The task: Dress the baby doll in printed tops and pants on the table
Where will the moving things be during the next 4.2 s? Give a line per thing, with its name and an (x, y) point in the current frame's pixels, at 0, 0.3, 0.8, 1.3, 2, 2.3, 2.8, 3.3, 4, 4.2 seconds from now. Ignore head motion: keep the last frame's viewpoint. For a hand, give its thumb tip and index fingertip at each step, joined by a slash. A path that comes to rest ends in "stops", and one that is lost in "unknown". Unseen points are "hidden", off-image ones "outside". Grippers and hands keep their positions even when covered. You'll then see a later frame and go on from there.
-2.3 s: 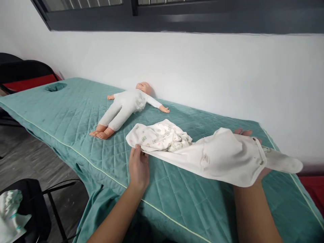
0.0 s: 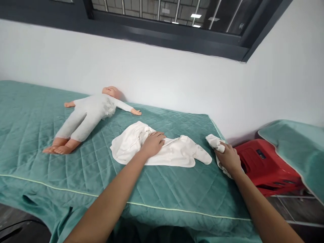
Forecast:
white printed baby top: (159, 148) (159, 148) (159, 148) (156, 146) (168, 106) (173, 126) (159, 143) (160, 143) (162, 129) (162, 130)
crumpled white printed baby pants: (213, 146) (220, 149) (225, 154) stops
left hand: (164, 140)/(167, 138) (163, 139)/(166, 138) (161, 136)/(162, 134) (153, 126)/(154, 126) (126, 85)/(133, 79) (125, 94)/(123, 94) (145, 130)/(145, 128) (150, 130)/(143, 125) (152, 117)/(147, 109) (152, 117)/(147, 110)

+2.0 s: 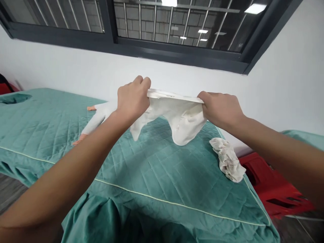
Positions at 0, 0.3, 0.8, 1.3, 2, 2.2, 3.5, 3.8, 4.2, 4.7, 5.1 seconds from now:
white printed baby top: (175, 111) (178, 127) (165, 146) (166, 145) (168, 133) (168, 134) (166, 132) (166, 132) (165, 132) (167, 133) (168, 134)
left hand: (143, 95)/(148, 90) (140, 101)/(139, 101) (153, 132)/(153, 131) (157, 132)/(151, 129) (159, 121)/(155, 114) (159, 121)/(155, 116) (156, 133)/(157, 132) (147, 135)/(145, 138) (140, 132)/(139, 136) (132, 125)/(130, 126) (128, 118)/(128, 118)
right hand: (204, 105)/(200, 103) (221, 113)/(211, 110) (177, 138)/(174, 131) (174, 136)/(179, 134) (175, 126)/(181, 122) (175, 125)/(181, 123) (168, 135)/(174, 130) (169, 140)/(169, 142) (169, 141)/(171, 148) (157, 134)/(157, 136) (152, 126)/(151, 123)

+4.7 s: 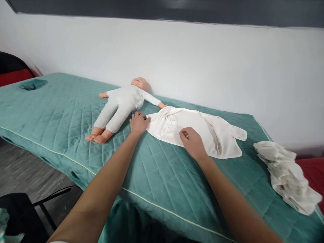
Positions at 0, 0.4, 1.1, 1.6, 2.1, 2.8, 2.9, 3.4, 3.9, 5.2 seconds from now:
left hand: (149, 117)/(146, 118) (144, 108)/(143, 109) (148, 109)/(147, 107) (172, 140)/(168, 142) (173, 140)/(167, 142) (171, 137)/(169, 140) (171, 137)/(169, 139) (167, 131)/(164, 137) (166, 130)/(162, 136) (154, 125)/(152, 123)
right hand: (181, 132)/(180, 134) (172, 120)/(171, 115) (169, 122)/(173, 115) (169, 121)/(173, 115) (169, 123)/(172, 116) (165, 128)/(169, 120) (165, 129)/(169, 121) (166, 119)/(171, 113) (171, 114)/(176, 108) (194, 124)/(201, 119)

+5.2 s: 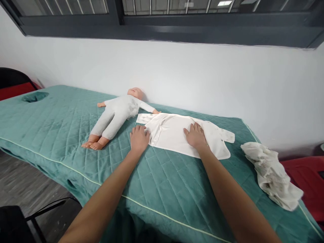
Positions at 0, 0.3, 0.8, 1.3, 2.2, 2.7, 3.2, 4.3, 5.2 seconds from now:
baby doll with white cloth body: (122, 108) (122, 108) (122, 108) (122, 108) (120, 106) (127, 104) (172, 115) (187, 123) (194, 124)
white printed baby top: (181, 134) (181, 133) (181, 134) (177, 132) (177, 132) (177, 132) (177, 132) (163, 140) (167, 136)
left hand: (148, 131)/(146, 129) (146, 130)/(142, 128) (145, 131)/(143, 128) (144, 131)/(142, 126) (107, 112)/(108, 111) (114, 100)/(119, 105) (163, 112)/(166, 110) (162, 123)/(161, 121) (156, 118)/(155, 119)
right hand: (186, 129)/(192, 124) (185, 131)/(191, 125) (181, 134)/(187, 127) (177, 140)/(182, 132) (134, 100)/(145, 93) (132, 86)/(143, 88) unknown

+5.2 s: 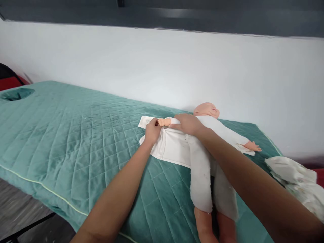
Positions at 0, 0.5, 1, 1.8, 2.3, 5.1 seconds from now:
baby doll with white cloth body: (209, 134) (211, 135) (208, 139) (204, 137) (197, 140) (192, 130)
white printed baby top: (175, 145) (174, 146) (174, 143) (177, 142) (209, 145) (208, 151)
left hand: (161, 124)/(160, 125) (167, 125)/(165, 127) (158, 126)/(155, 126) (185, 118)/(186, 122) (198, 119)/(197, 120) (228, 132)/(231, 131)
right hand: (169, 124)/(176, 124) (168, 126)/(175, 123) (217, 121)/(216, 118) (220, 134)/(222, 136) (208, 135)/(206, 132) (230, 140)/(231, 142)

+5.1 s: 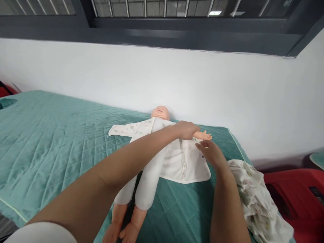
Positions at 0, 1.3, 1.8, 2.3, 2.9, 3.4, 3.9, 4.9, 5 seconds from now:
baby doll with white cloth body: (158, 135) (156, 135) (154, 139) (151, 143) stops
white printed baby top: (175, 155) hidden (169, 147) (154, 142) (152, 142) (149, 140) (149, 139) (152, 141) (152, 141)
left hand: (190, 136)/(195, 135) (193, 144)/(187, 144) unknown

